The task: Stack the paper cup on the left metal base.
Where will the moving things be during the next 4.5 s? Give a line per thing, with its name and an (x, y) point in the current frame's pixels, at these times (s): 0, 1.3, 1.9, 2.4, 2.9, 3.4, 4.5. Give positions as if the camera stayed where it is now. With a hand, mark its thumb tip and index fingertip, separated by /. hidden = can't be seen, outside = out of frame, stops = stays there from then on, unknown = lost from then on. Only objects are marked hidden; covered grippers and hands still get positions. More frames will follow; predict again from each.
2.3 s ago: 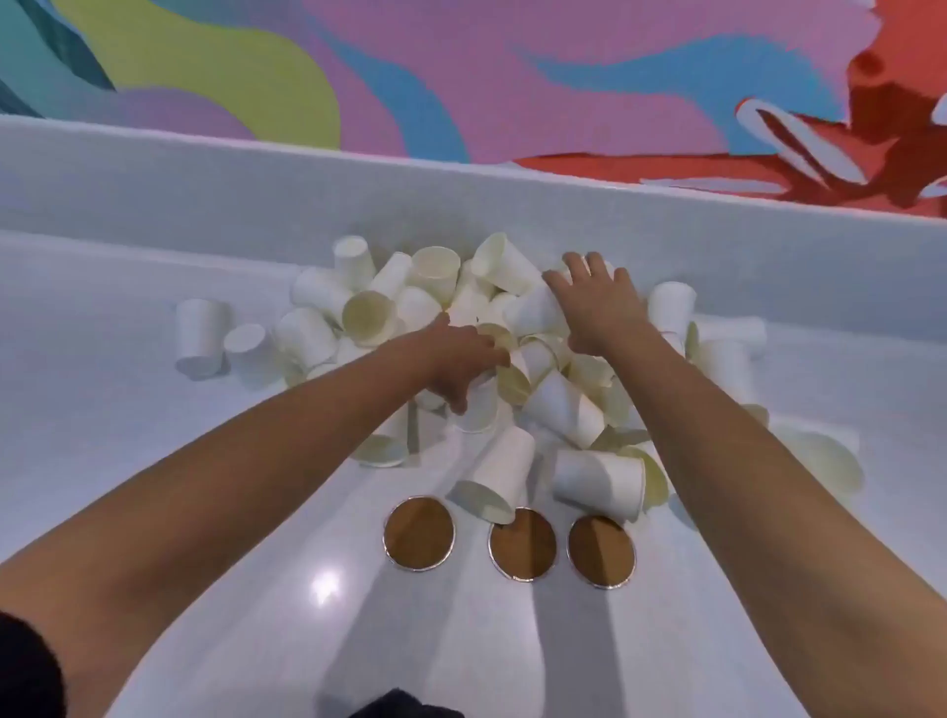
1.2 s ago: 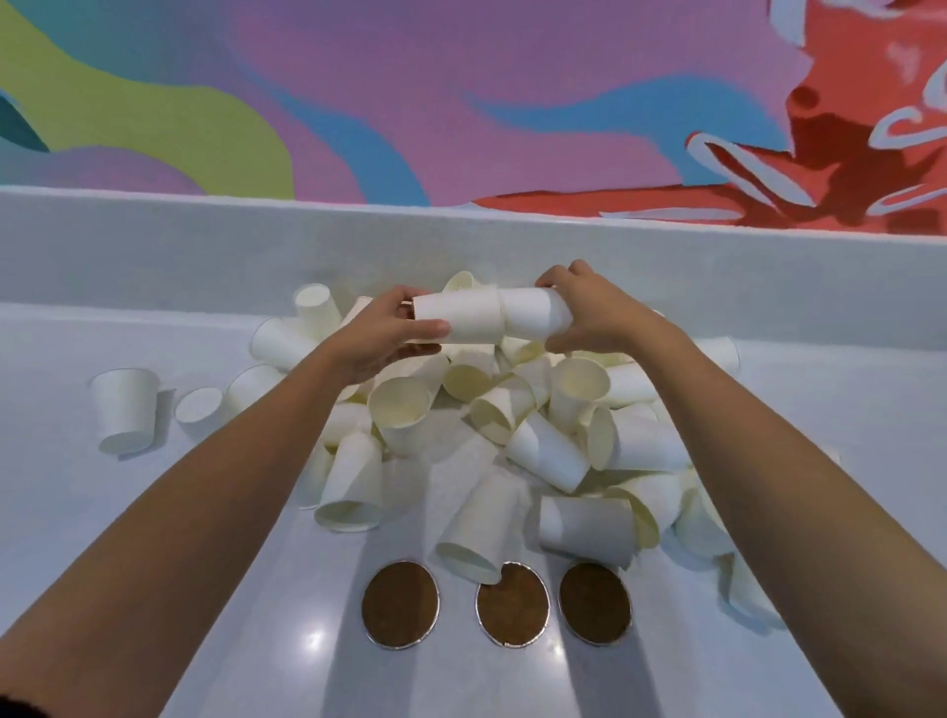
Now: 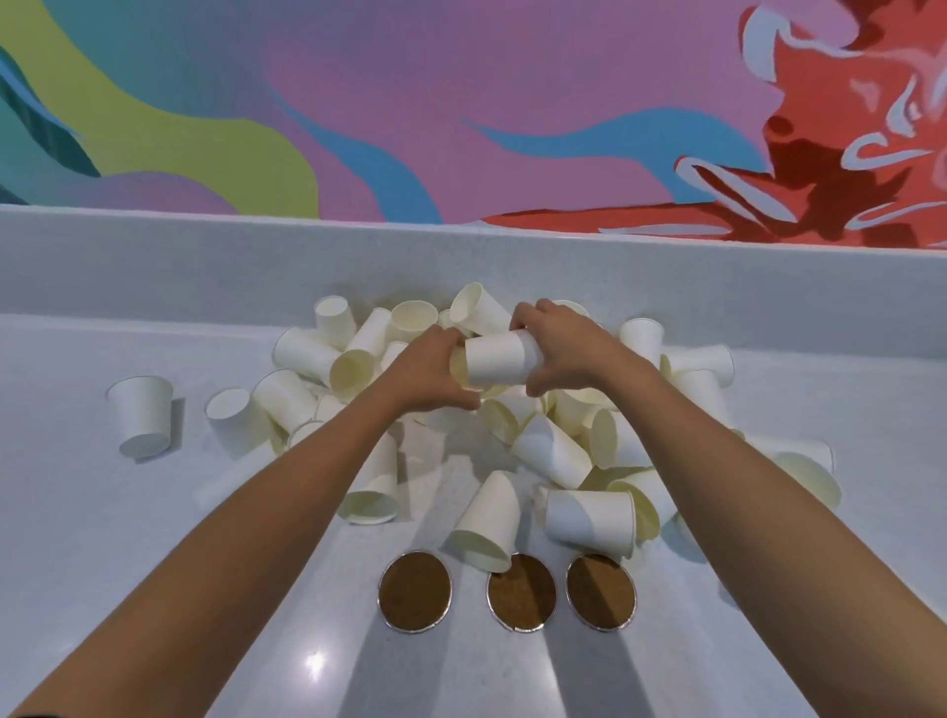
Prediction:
white paper cup: (500, 358) (503, 324) (567, 280) (516, 302) (437, 453) (411, 559) (411, 573)
white paper cup: hidden (449, 377) (480, 368) (491, 357) hidden hidden hidden
left hand: (480, 402)/(469, 345) (470, 403)/(429, 367) (481, 381)/(465, 367) (500, 358)/(479, 328) (447, 539)/(446, 432) (425, 631)/(429, 519) (395, 628)/(405, 524)
right hand: (526, 393)/(514, 332) (515, 359)/(533, 310) (548, 277)/(565, 305) (497, 304)/(507, 327) (412, 512)/(425, 433) (391, 622)/(420, 515) (423, 625)/(425, 526)

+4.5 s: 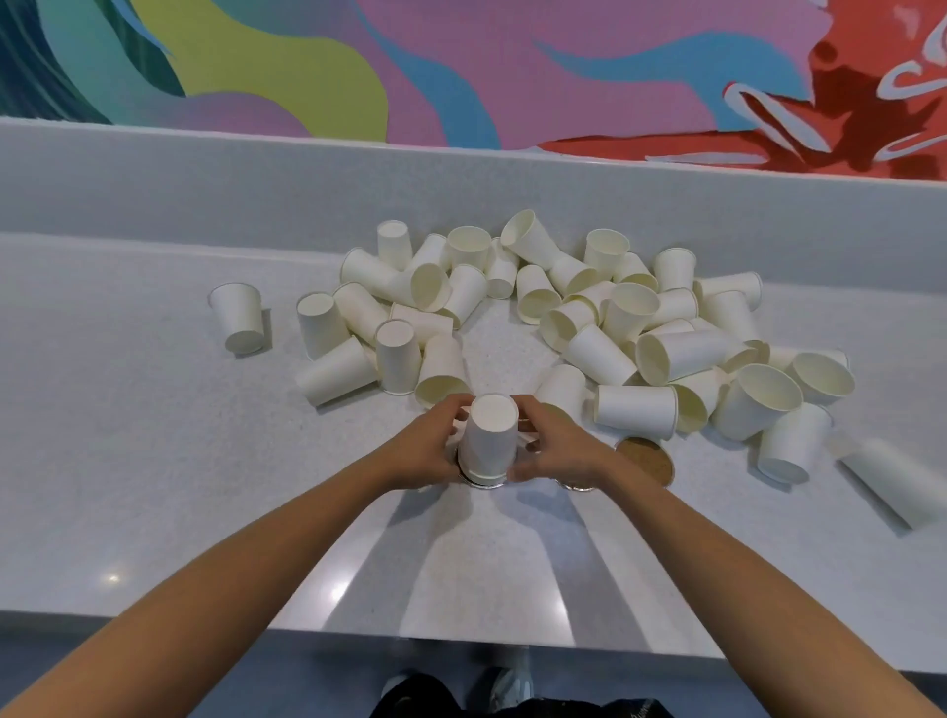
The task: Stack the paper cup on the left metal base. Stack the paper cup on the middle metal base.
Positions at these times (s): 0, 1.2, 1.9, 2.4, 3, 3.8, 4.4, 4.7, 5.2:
white paper cup: (442, 370) (479, 375) (531, 295) (510, 286) hidden hidden hidden hidden hidden
white paper cup: (561, 394) (524, 358) (567, 272) (544, 267) (532, 272) (522, 271) (533, 246) (533, 245) (526, 268)
white paper cup: (629, 312) (629, 312) (629, 312) (629, 312) (624, 299) (613, 285) (584, 246) (587, 237) (563, 246)
left hand: (479, 477)/(481, 402) (460, 362)/(472, 332) (512, 279)/(526, 240) (506, 248)/(543, 263) (507, 253)/(517, 271) (495, 256)/(511, 277) (502, 238)/(525, 256) (504, 241)/(529, 259) (510, 229)/(522, 249)
right hand: (503, 474)/(497, 403) (500, 367)/(542, 335) (553, 251)/(573, 260) (528, 254)/(567, 242) (613, 316)/(629, 283) (605, 288)/(621, 297) (560, 235)/(597, 221) (564, 232)/(624, 201) (582, 262)/(563, 216)

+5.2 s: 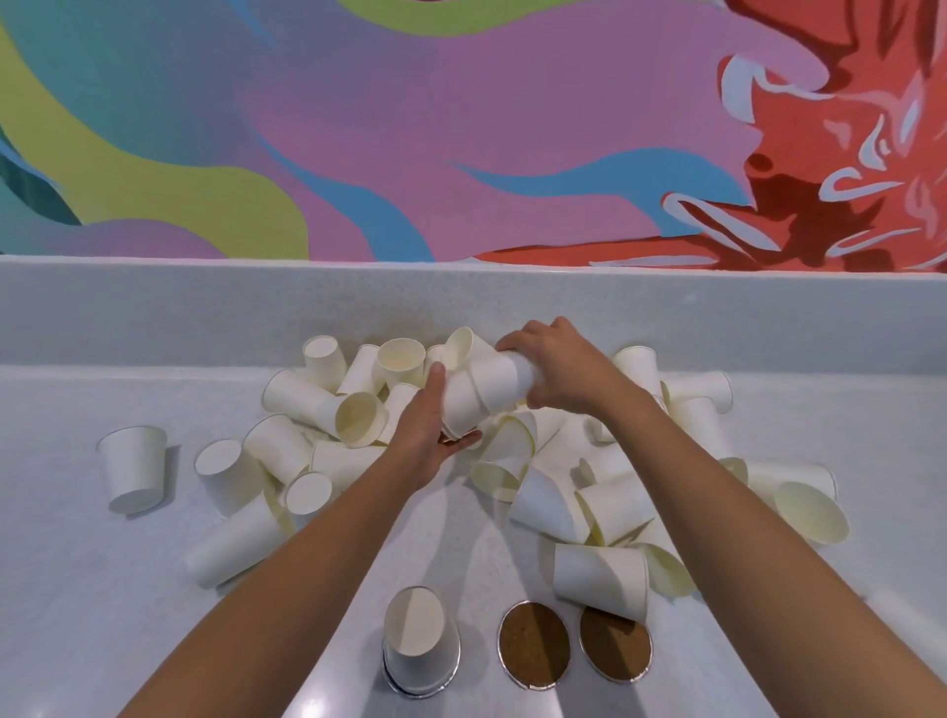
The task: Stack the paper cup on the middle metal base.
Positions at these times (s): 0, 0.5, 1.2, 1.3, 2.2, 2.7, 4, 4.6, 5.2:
white paper cup: (500, 380) (457, 385) (469, 395) (466, 398) hidden hidden hidden hidden hidden
white paper cup: hidden hidden (550, 373) (557, 350) (460, 369) (463, 376) hidden hidden hidden
white paper cup: hidden hidden hidden hidden (514, 417) (516, 417) (480, 370) (526, 413) (541, 592)
left hand: (439, 363)/(458, 376) (417, 366)/(432, 383) (433, 374)/(450, 389) (431, 378)/(450, 393) (426, 354)/(445, 372) (428, 361)/(446, 376) (451, 357)/(471, 376) (510, 459)/(502, 439) (504, 612)/(539, 541)
right hand: (523, 397)/(498, 344) (555, 381)/(581, 358) (523, 381)/(585, 357) (529, 357)/(591, 325) (483, 430)/(521, 397) (479, 423)/(521, 391) (479, 340)/(505, 303) (494, 408)/(533, 382) (515, 616)/(552, 538)

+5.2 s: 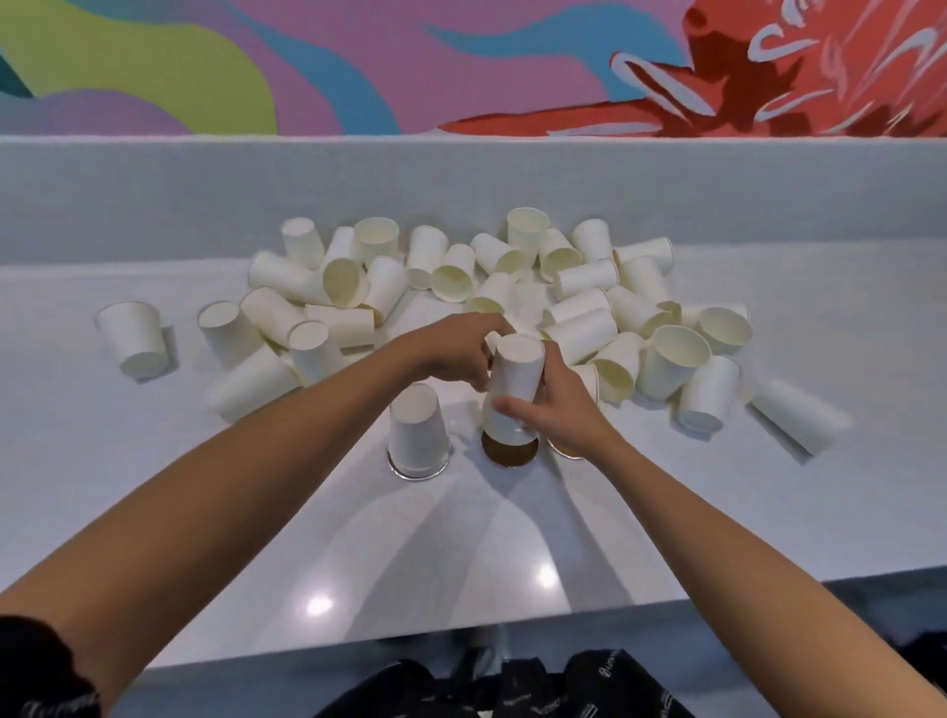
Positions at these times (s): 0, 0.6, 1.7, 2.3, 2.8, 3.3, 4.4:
white paper cup: (513, 388) (512, 413) stops
white paper cup: (519, 340) (519, 340) (515, 339) (517, 330) (481, 285) hidden hidden
white paper cup: (583, 383) (583, 383) (547, 381) (574, 245) (518, 229) (473, 244) (438, 271)
left hand: (485, 390)/(510, 345) (505, 407)/(521, 361) (495, 333)/(496, 320) (486, 310)/(490, 311) (462, 270)/(469, 272) (472, 214)/(477, 247) (442, 229)/(448, 258)
right hand: (493, 396)/(520, 345) (490, 428)/(522, 375) (549, 397)/(543, 358) (556, 258)/(585, 220) (505, 231)/(549, 181) (462, 254)/(476, 190) (478, 194)/(519, 207)

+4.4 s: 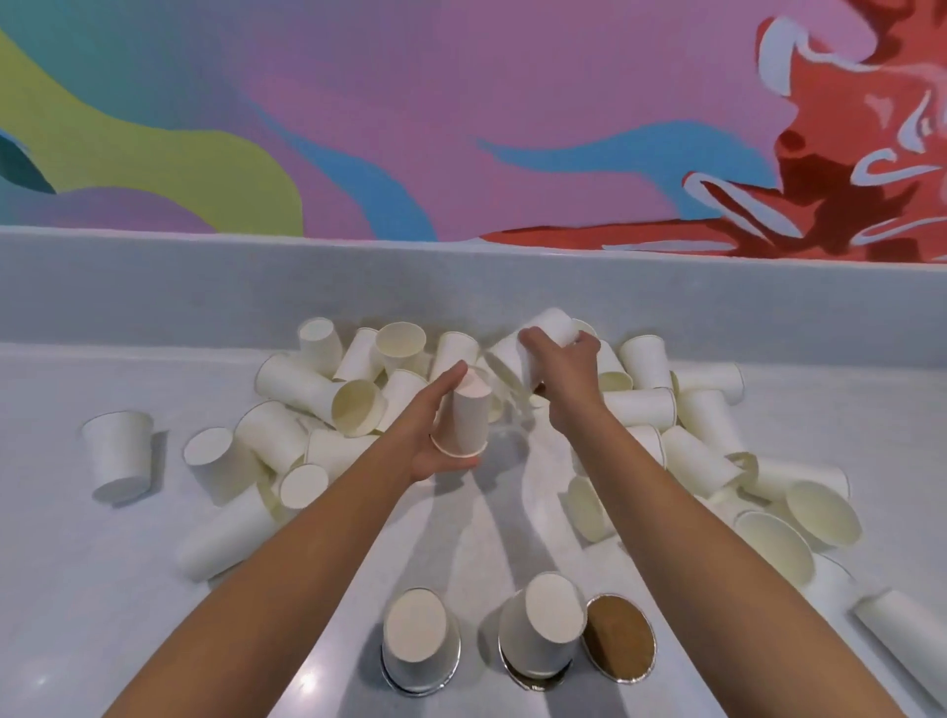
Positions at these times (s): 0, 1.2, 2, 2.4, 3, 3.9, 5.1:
white paper cup: (530, 349) (516, 404) (506, 391) hidden hidden hidden hidden
white paper cup: (641, 447) (606, 449) (586, 297) (527, 373) (534, 388) hidden hidden
white paper cup: (590, 508) (590, 508) (590, 508) (590, 508) (590, 508) (537, 393) (532, 405)
left hand: (473, 368)/(477, 392) (505, 414)/(510, 411) (494, 407)/(500, 401) (501, 391)/(517, 388) (508, 405)/(515, 399) (508, 405)/(519, 400) (501, 422)/(517, 418)
right hand: (520, 329)/(566, 334) (618, 453)/(592, 417) (573, 293)/(629, 248) (514, 382)/(536, 315) (635, 508)/(590, 445) (531, 406)/(544, 326) (629, 379)/(692, 369)

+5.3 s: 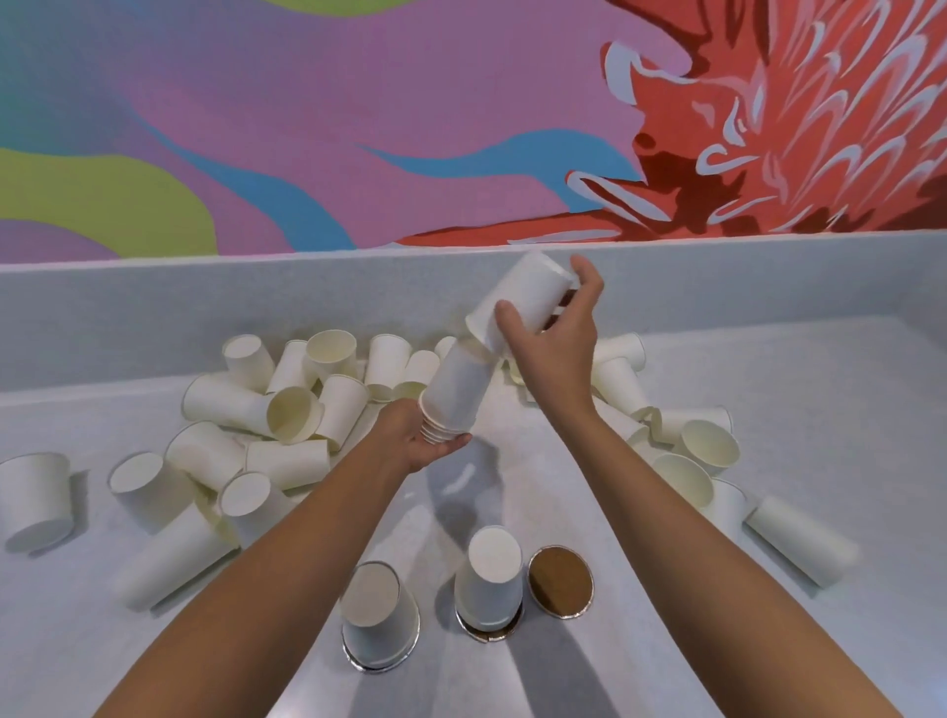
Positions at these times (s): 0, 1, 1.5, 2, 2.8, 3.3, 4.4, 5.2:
white paper cup: (519, 302) (506, 391) (483, 390) (472, 406) hidden hidden hidden hidden
white paper cup: (682, 483) (682, 483) (611, 406) (492, 344) (515, 453) (498, 549) stops
white paper cup: (724, 509) (724, 509) (724, 509) (724, 509) (724, 509) (724, 509) (652, 492) (554, 401)
left hand: (431, 401)/(450, 393) (466, 417)/(492, 411) (445, 417)/(471, 412) (450, 393)/(473, 389) (483, 422)/(493, 467) (489, 473)/(487, 504) (505, 439)/(500, 453) (553, 372)/(544, 372)
right hand: (498, 298)/(573, 255) (656, 508)/(631, 465) (599, 441)/(588, 400) (462, 341)/(518, 273) (485, 486)/(503, 419) (478, 586)/(490, 503) (618, 506)/(666, 470) (564, 429)/(579, 360)

